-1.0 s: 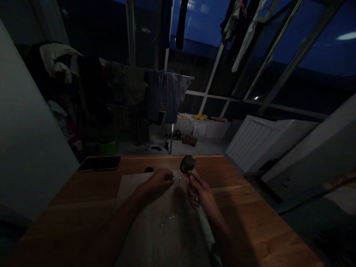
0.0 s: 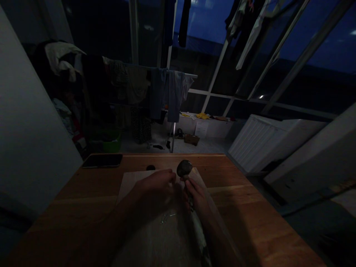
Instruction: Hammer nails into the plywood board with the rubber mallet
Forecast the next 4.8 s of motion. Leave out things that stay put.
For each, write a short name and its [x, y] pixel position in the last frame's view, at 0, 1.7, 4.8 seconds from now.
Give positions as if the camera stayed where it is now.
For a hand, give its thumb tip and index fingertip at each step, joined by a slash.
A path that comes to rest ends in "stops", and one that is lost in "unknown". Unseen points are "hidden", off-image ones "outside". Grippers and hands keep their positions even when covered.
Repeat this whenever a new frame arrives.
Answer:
rubber mallet with white handle: [194, 212] [189, 206] [190, 210]
right hand: [184, 180]/[180, 183] [178, 173]/[174, 177] [180, 177]/[177, 181]

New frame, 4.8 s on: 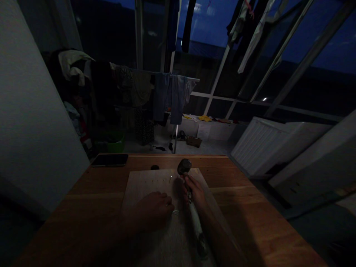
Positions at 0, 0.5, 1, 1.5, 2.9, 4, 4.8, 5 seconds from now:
rubber mallet with white handle: [192, 208] [191, 208] [192, 207] [191, 207] [185, 192] [182, 196] [192, 190] [194, 190]
small metal nail: hidden hidden hidden [167, 186] [170, 170] [168, 168] [169, 170] [169, 171]
left hand: [165, 214]/[168, 213] [175, 228]/[175, 225] [173, 222]/[177, 221] [165, 191]/[168, 192] [169, 172]/[172, 172] [171, 171]/[172, 169] [173, 178]/[172, 178] [182, 199]/[183, 200]
right hand: [183, 176]/[180, 180] [184, 176]/[183, 183] [183, 176]/[182, 183] [183, 177]/[180, 182] [176, 168]/[177, 173] [176, 173]/[174, 178] [188, 168]/[182, 167] [190, 167]/[185, 168]

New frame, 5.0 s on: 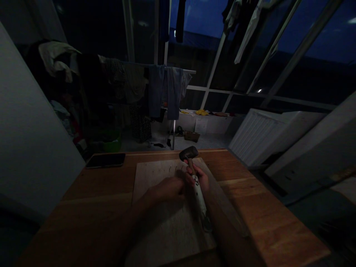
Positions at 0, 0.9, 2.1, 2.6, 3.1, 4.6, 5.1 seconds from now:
rubber mallet with white handle: [197, 186] [196, 186] [184, 190] [184, 191] [181, 194] [195, 183] [194, 184]
small metal nail: hidden [176, 171] [164, 167] stops
left hand: [184, 196]/[186, 197] [174, 182]/[177, 181] [164, 168]/[165, 168] [164, 170]/[167, 167] [165, 169]/[168, 161] [156, 174]/[157, 174] [154, 172]/[155, 171]
right hand: [192, 163]/[186, 164] [190, 165]/[186, 165] [177, 168]/[171, 170] [175, 169]/[171, 173] [172, 172]/[169, 180] [190, 163]/[185, 164] [189, 163]/[183, 166]

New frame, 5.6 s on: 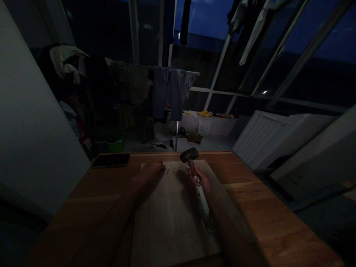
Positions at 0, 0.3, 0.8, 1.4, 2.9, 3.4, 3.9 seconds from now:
rubber mallet with white handle: [197, 187] [196, 188] [182, 196] [191, 191] [205, 184] [204, 186] [196, 187]
left hand: [162, 172]/[165, 174] [164, 171]/[166, 166] [163, 172]/[167, 168] [165, 170]/[165, 166] [195, 220]/[195, 219] [159, 168]/[161, 165] [157, 171]/[158, 171]

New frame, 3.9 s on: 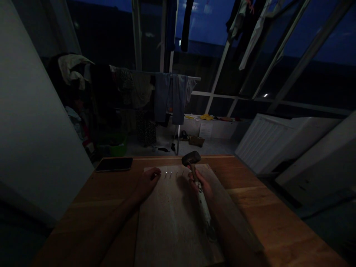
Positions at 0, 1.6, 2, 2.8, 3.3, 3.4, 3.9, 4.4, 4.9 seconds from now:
rubber mallet with white handle: [200, 191] [207, 217] [229, 242] stops
plywood board: [182, 208] [182, 208] [184, 211] [243, 208] [206, 214] [197, 219] [190, 219] stops
left hand: [160, 174]/[161, 175] [160, 172]/[159, 168] [152, 188]/[151, 183] [218, 217]/[215, 201] [177, 204]/[174, 197] [170, 198]/[167, 191] [170, 169]/[168, 170] [176, 169]/[175, 173] [178, 179]/[178, 181]
right hand: [194, 169]/[188, 172] [205, 192]/[199, 194] [224, 219]/[218, 210] unknown

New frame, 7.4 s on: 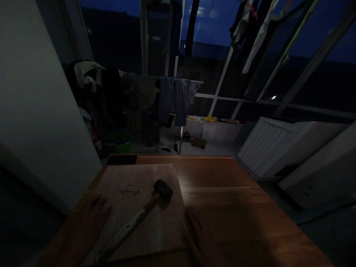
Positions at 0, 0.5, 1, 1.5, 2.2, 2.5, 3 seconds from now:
rubber mallet with white handle: [139, 216] [139, 216] [139, 216] [139, 216] [233, 258] [243, 224] [244, 214]
plywood board: [139, 208] [138, 205] [145, 205] [193, 215] stops
left hand: [103, 209]/[106, 202] [99, 217]/[105, 212] [118, 208]/[119, 202] [162, 203]/[163, 200] [197, 206]/[199, 209] [199, 203]/[202, 205] [206, 180]/[210, 183]
right hand: [186, 230]/[184, 211] [177, 247]/[177, 213] [190, 230]/[188, 213] [250, 247]/[246, 237] [224, 223]/[226, 224] [232, 204]/[235, 198] [230, 195]/[231, 187]

